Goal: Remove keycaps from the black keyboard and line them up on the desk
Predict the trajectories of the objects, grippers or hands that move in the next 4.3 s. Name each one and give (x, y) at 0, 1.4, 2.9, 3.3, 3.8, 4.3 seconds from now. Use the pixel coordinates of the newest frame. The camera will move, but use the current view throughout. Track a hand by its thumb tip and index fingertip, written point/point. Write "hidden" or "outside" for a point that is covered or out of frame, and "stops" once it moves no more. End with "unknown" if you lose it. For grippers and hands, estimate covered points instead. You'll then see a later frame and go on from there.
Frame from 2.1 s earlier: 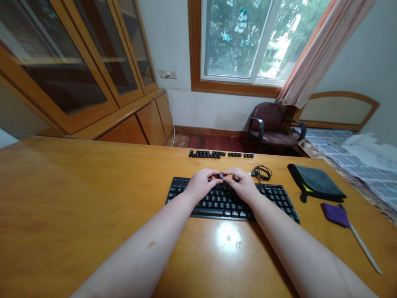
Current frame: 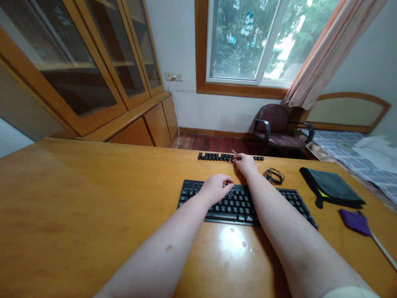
wire keycap puller: (237, 156) hidden (244, 178) (244, 177) (247, 178) (250, 176)
left hand: (233, 186)/(234, 184) (232, 185)/(233, 185) (240, 196)/(237, 190) (239, 194)/(237, 189) (240, 191)/(238, 189) (238, 189)/(238, 183)

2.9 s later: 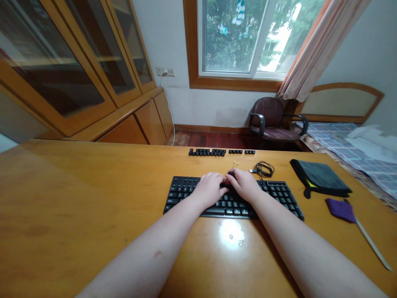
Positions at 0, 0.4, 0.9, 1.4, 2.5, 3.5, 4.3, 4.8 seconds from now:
wire keycap puller: (232, 172) (233, 171) (235, 172) (237, 170) (238, 175) (231, 176) (233, 155) (232, 155)
black keycap: hidden hidden (223, 182) (224, 179) (222, 175) (224, 175) (229, 155) (227, 158)
left hand: (228, 190)/(226, 184) (228, 189)/(226, 184) (228, 186)/(227, 184) (226, 184)/(227, 178) (221, 173)/(220, 172) (221, 174)/(220, 168) (222, 175)/(222, 171) (222, 175)/(222, 171)
right hand: (226, 176)/(227, 179) (228, 173)/(230, 179) (229, 176)/(227, 178) (232, 171)/(228, 175) (231, 177)/(226, 177) (223, 179)/(221, 175) (229, 158)/(230, 155) (228, 158)/(230, 155)

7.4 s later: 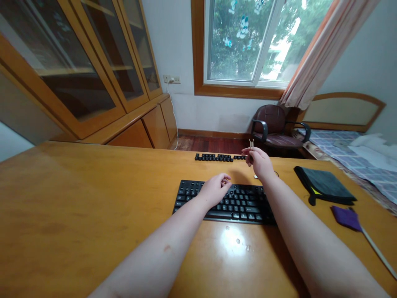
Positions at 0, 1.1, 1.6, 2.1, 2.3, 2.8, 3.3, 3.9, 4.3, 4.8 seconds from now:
wire keycap puller: (252, 150) (240, 183) (236, 185) (248, 178) (249, 178) (247, 181) (247, 181) (249, 188) (251, 177) (242, 186)
black keycap: hidden hidden hidden (235, 186) (234, 185) (233, 185) (233, 183) (230, 181) (229, 178) (231, 182)
left hand: (230, 184)/(231, 180) (237, 198)/(238, 189) (234, 196)/(233, 192) (237, 190)/(234, 192) (237, 191)/(236, 185) (233, 189)/(235, 185) (232, 181)/(236, 183) (229, 179)/(232, 179) (228, 179)/(230, 172) (229, 182)/(229, 170)
right hand: (249, 152)/(241, 153) (236, 187)/(234, 189) (231, 188)/(231, 189) (244, 176)/(237, 183) (244, 176)/(237, 182) (240, 182)/(234, 183) (242, 182)/(235, 182) (240, 189)/(234, 188) (247, 177)/(241, 175) (234, 186)/(228, 180)

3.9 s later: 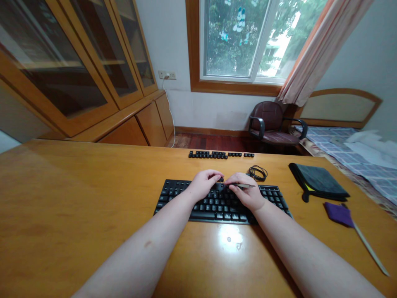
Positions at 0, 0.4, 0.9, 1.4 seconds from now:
wire keycap puller: (239, 185) (242, 174) (233, 184) (250, 144)
black keycap: (221, 179) (221, 175) (223, 180) (241, 146)
left hand: (221, 177)/(224, 176) (220, 177)/(222, 169) (221, 180)/(221, 167) (222, 178)/(224, 175)
right hand: (230, 187)/(225, 185) (238, 174)/(232, 172) (226, 183)/(220, 177) (240, 148)/(240, 145)

